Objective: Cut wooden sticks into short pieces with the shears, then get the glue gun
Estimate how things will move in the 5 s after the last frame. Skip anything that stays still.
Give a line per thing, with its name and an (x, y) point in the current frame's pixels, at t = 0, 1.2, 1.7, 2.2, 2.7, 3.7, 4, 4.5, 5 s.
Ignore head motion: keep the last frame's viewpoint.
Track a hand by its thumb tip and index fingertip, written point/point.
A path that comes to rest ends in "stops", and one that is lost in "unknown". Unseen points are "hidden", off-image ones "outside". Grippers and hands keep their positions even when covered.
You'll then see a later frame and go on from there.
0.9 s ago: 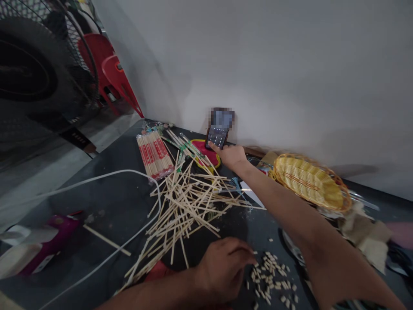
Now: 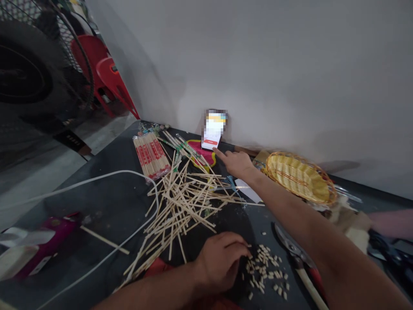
pruning shears with red and cream handles: (299, 262) outside outside outside (325, 295) stops
left hand: (237, 258)/(252, 257) (242, 273)/(257, 269) (248, 277)/(252, 257) (254, 271)/(256, 264) (270, 290)/(272, 289) outside outside outside outside
right hand: (228, 162)/(215, 149) (306, 284)/(298, 289) outside outside/(309, 307) outside/(287, 291) outside outside outside outside

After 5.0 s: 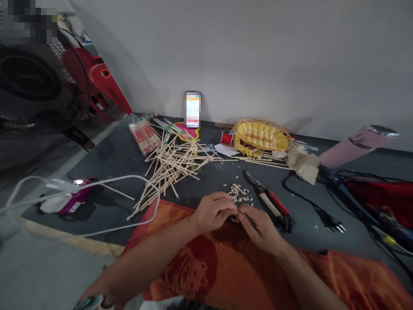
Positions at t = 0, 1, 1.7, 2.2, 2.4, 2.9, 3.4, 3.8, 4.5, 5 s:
pruning shears with red and cream handles: (265, 193) (265, 193) (265, 193) (265, 193) (265, 193) (265, 193) (265, 193) (265, 193) (264, 190) (289, 185)
left hand: (235, 210)/(238, 213) (237, 210)/(237, 212) (228, 199)/(228, 203) (220, 198)/(228, 195) (217, 198)/(226, 195) (222, 199)/(230, 193) (221, 197)/(227, 193) (225, 193)/(227, 194) (230, 199)/(228, 197) (227, 197)/(227, 194)
right hand: (240, 215)/(239, 223) (240, 212)/(238, 216) (254, 203)/(251, 202) (259, 204)/(247, 196) (256, 206)/(244, 197) (252, 203)/(240, 191) (240, 177)/(235, 178) (232, 194)/(228, 193) (263, 200)/(268, 198) (277, 193)/(280, 188)

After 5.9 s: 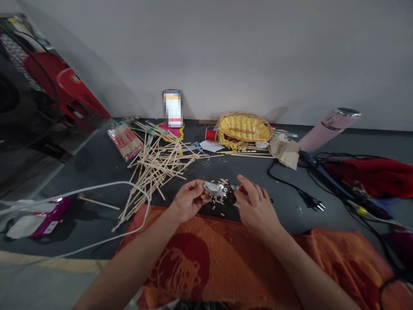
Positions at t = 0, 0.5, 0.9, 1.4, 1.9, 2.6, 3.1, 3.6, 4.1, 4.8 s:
pruning shears with red and cream handles: (228, 193) (228, 190) (244, 186) (240, 186) (228, 189) (229, 190) (228, 192) (249, 179) (236, 188) (251, 180)
short wooden stick piece: (205, 186) (205, 187) (210, 187) (206, 186) (206, 186) (206, 187) (206, 188) (209, 190) (210, 186) (210, 194)
right hand: (242, 199)/(234, 193) (241, 197)/(235, 194) (243, 193)/(247, 198) (245, 197)/(240, 191) (239, 198)/(234, 193) (240, 199)/(236, 198) (239, 199)/(231, 182) (253, 189)/(253, 171) (243, 199)/(240, 193) (251, 189)/(253, 185)

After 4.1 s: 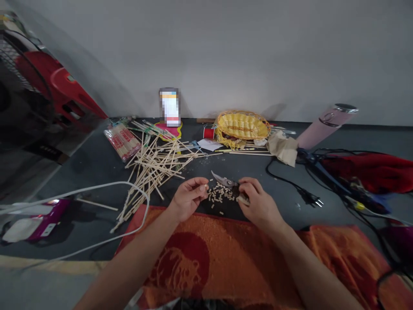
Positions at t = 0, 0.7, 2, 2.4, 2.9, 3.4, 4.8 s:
pruning shears with red and cream handles: (234, 186) (250, 178) (260, 182) stops
blue glue gun: (374, 201) (374, 201) (374, 201) (374, 201) (374, 201) (372, 197) outside
left hand: (206, 188)/(206, 182) (208, 192)/(207, 190) (214, 199)/(214, 188) (212, 197)/(213, 189) (213, 200)/(215, 194) (210, 199)/(214, 194) outside/(299, 265)
right hand: (242, 197)/(239, 191) (249, 187)/(251, 183) (241, 194)/(237, 191) (409, 226)/(388, 213) (406, 225)/(393, 217) (364, 196)/(370, 190) outside/(328, 301)

